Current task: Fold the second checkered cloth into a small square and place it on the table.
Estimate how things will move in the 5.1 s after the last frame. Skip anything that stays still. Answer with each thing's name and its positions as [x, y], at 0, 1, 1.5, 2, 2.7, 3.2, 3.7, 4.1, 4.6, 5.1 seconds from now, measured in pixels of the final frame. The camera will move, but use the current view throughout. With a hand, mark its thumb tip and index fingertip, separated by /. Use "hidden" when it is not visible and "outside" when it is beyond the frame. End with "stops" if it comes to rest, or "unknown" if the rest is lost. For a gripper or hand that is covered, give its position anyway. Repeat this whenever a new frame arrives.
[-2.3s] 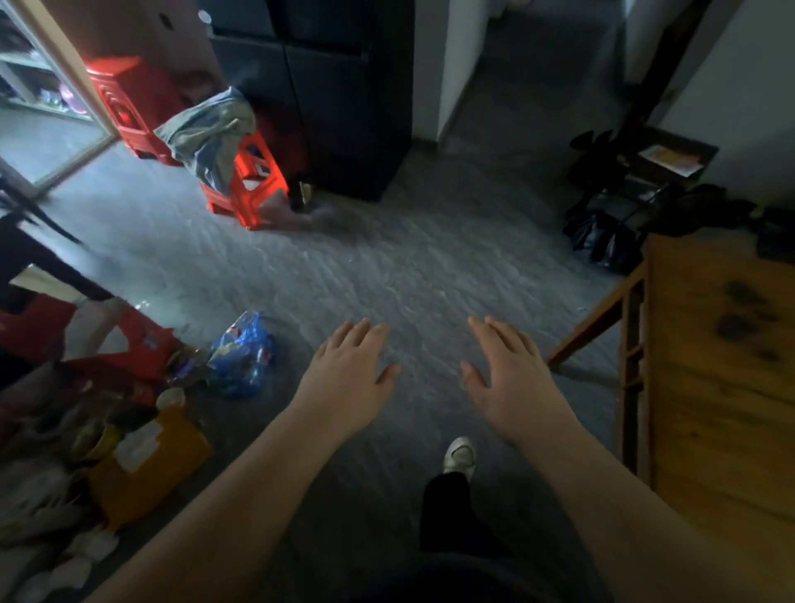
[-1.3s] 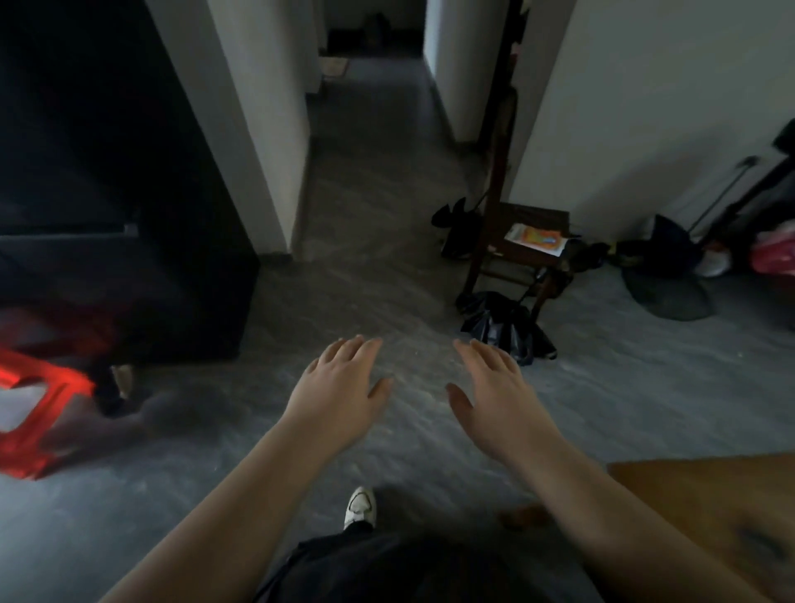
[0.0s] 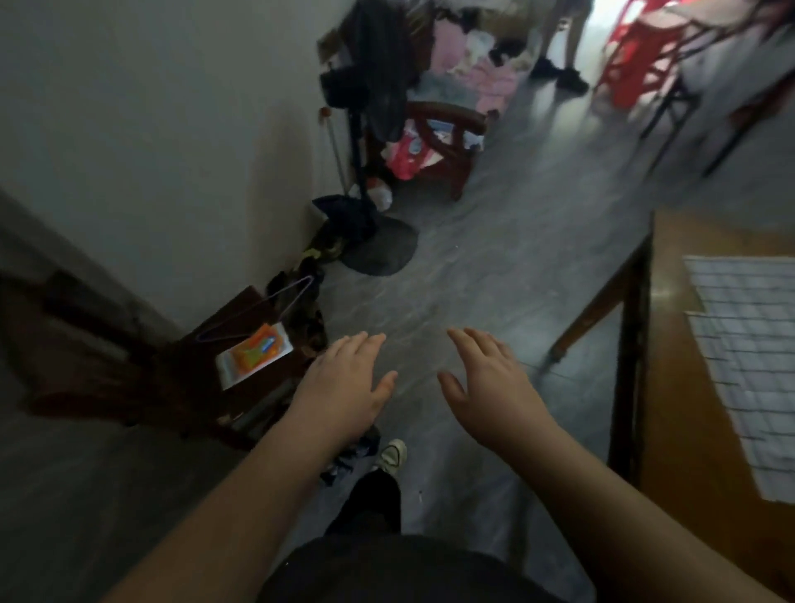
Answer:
white checkered cloth: [768, 317] [768, 317] outside outside outside outside [770, 322] [734, 307] [744, 286] outside
left hand: [395, 368]/[379, 326] [719, 279]/[745, 264] [734, 295]/[734, 295] [724, 276]/[752, 283] [710, 291]/[736, 314] [720, 264]/[745, 277] [636, 262]/[674, 273] [639, 253]/[644, 259] [672, 228]/[678, 232] outside
right hand: [438, 368]/[453, 323] [755, 328]/outside [757, 367]/[788, 382] [734, 321]/[758, 338] [774, 362]/outside [687, 316]/[715, 334] [636, 342]/[675, 343] [641, 347]/[644, 343] [667, 349]/[673, 348] outside

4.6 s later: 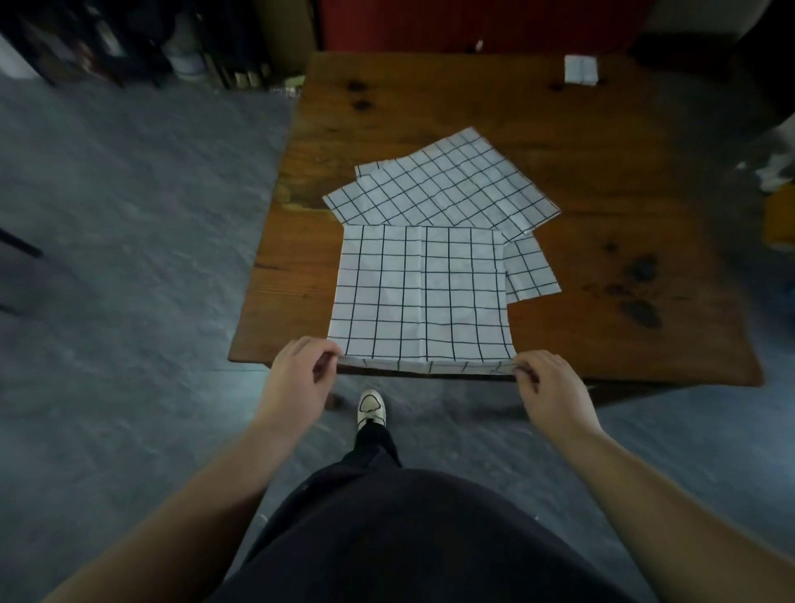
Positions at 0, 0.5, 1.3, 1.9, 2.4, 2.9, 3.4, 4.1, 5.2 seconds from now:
white checkered cloth: [424, 298] [413, 244] [418, 252] [419, 257] [425, 258] stops
left hand: [333, 361]/[341, 354] [351, 216]/[356, 211] [359, 238]/[365, 222] [382, 320]/[391, 299] [380, 324]/[390, 300] [412, 337]/[414, 303] [404, 337]/[404, 305] [396, 330]/[393, 295] [379, 322]/[385, 303]
right hand: [520, 371]/[510, 363] [499, 230]/[493, 235] [491, 245]/[502, 235] [494, 317]/[511, 281] [511, 304]/[518, 281] [426, 334]/[424, 303] [449, 335]/[455, 308] [455, 334]/[465, 301] [487, 318]/[483, 308]

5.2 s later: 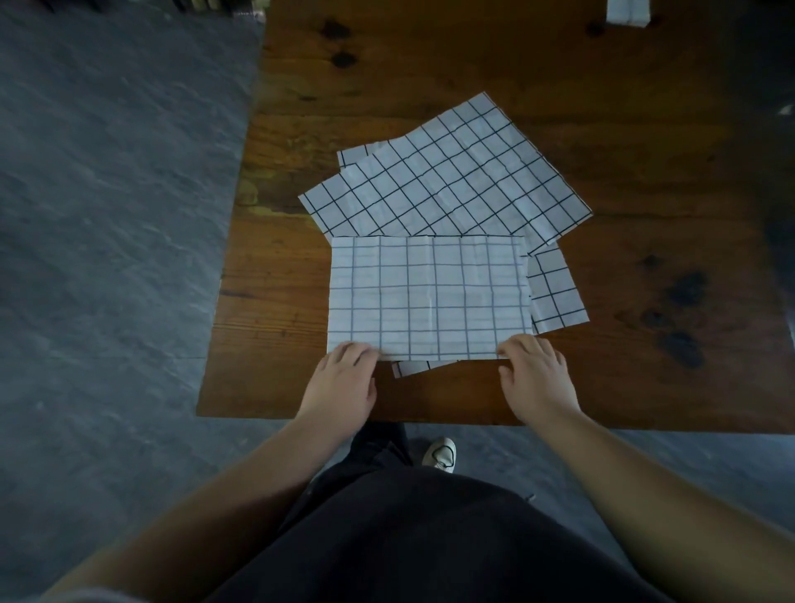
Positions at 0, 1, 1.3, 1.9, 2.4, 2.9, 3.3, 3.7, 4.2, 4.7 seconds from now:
white checkered cloth: [430, 298] [435, 300] [432, 306] [459, 379] [583, 404] hidden hidden hidden hidden hidden
left hand: [372, 375]/[380, 346] [421, 363]/[434, 322] [399, 350]/[425, 310] [429, 333]/[458, 326] [560, 283]/[681, 310] unknown
right hand: [502, 365]/[497, 348] [493, 365]/[490, 366] [485, 379]/[482, 376] [506, 334]/[495, 308] [696, 323]/[678, 325] unknown

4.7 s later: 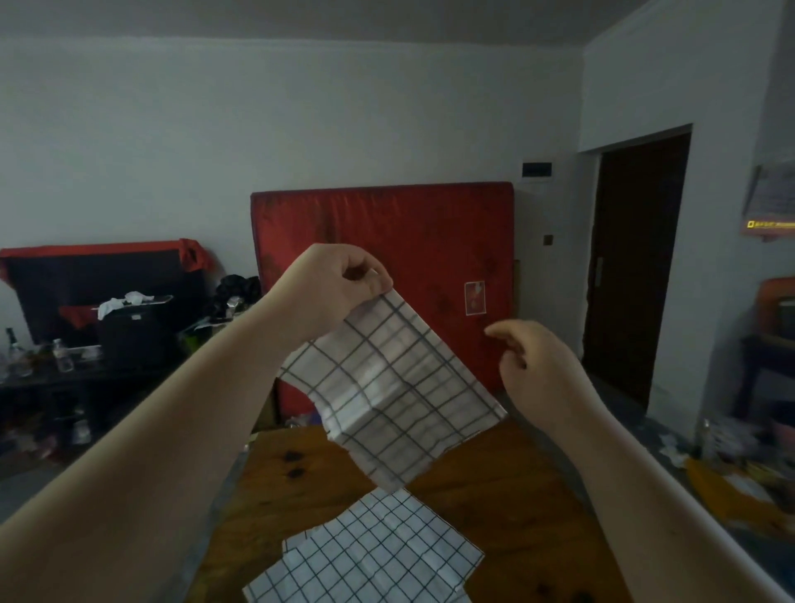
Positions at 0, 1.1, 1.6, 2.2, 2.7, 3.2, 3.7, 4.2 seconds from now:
white checkered cloth: [389, 388] [415, 430] [413, 428] [428, 467] [425, 434] [461, 447] [456, 448] [441, 468]
left hand: [385, 277]/[391, 284] [382, 347]/[384, 355] [380, 350]/[383, 349] [445, 402]/[452, 392] [414, 373]/[423, 372] [433, 375]/[438, 378] [428, 373]/[432, 378] [421, 388]/[424, 394]
right hand: [500, 350]/[481, 327] [456, 373]/[441, 373] [465, 390]/[457, 342] [450, 397]/[446, 347] [462, 379]/[456, 373] [458, 373]/[456, 377] [478, 370]/[470, 372] [468, 397]/[459, 397]

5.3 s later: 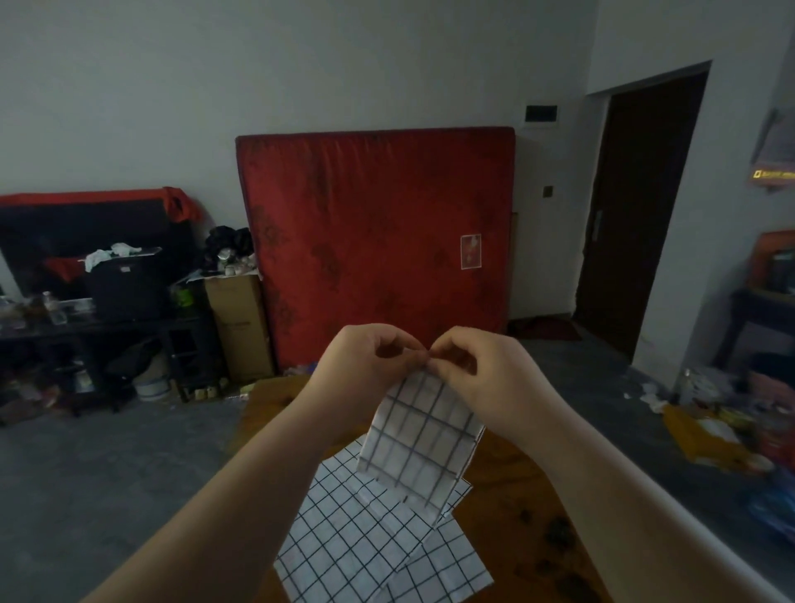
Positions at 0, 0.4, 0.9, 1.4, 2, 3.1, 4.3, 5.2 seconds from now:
white checkered cloth: [422, 435] [429, 423] [427, 432] [463, 400] [429, 426] [435, 408] [431, 382] [434, 433]
left hand: [425, 352]/[429, 356] [401, 334]/[406, 344] [436, 366]/[439, 373] [396, 394]/[404, 398] [440, 362]/[437, 366] [402, 366]/[410, 369] [387, 363]/[399, 363] [419, 369]/[421, 378]
right hand: [426, 361]/[423, 359] [446, 351]/[444, 356] [440, 353]/[434, 356] [488, 316]/[476, 325] [448, 342]/[437, 351] [457, 342]/[452, 341] [461, 369]/[449, 361] [460, 381]/[450, 384]

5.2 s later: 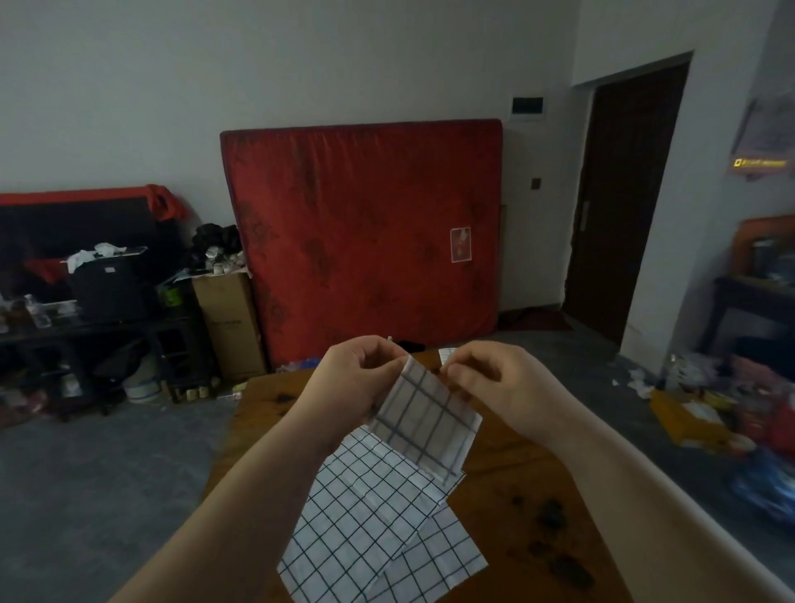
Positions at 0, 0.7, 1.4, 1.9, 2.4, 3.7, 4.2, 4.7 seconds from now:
white checkered cloth: [425, 419] [442, 409] [455, 400] [459, 396] [461, 400] [412, 393] [435, 430] [428, 416]
left hand: [409, 357]/[411, 365] [410, 377]/[414, 380] [418, 368]/[433, 369] [422, 358]/[433, 362] [425, 356]/[436, 361] [393, 322]/[400, 332] [431, 357]/[435, 369] [415, 348]/[419, 354]
right hand: [449, 368]/[440, 371] [436, 357]/[431, 360] [451, 338]/[447, 350] [463, 335]/[448, 342] [468, 337]/[458, 348] [461, 377]/[451, 388] [430, 371]/[425, 383] [471, 403]/[460, 413]

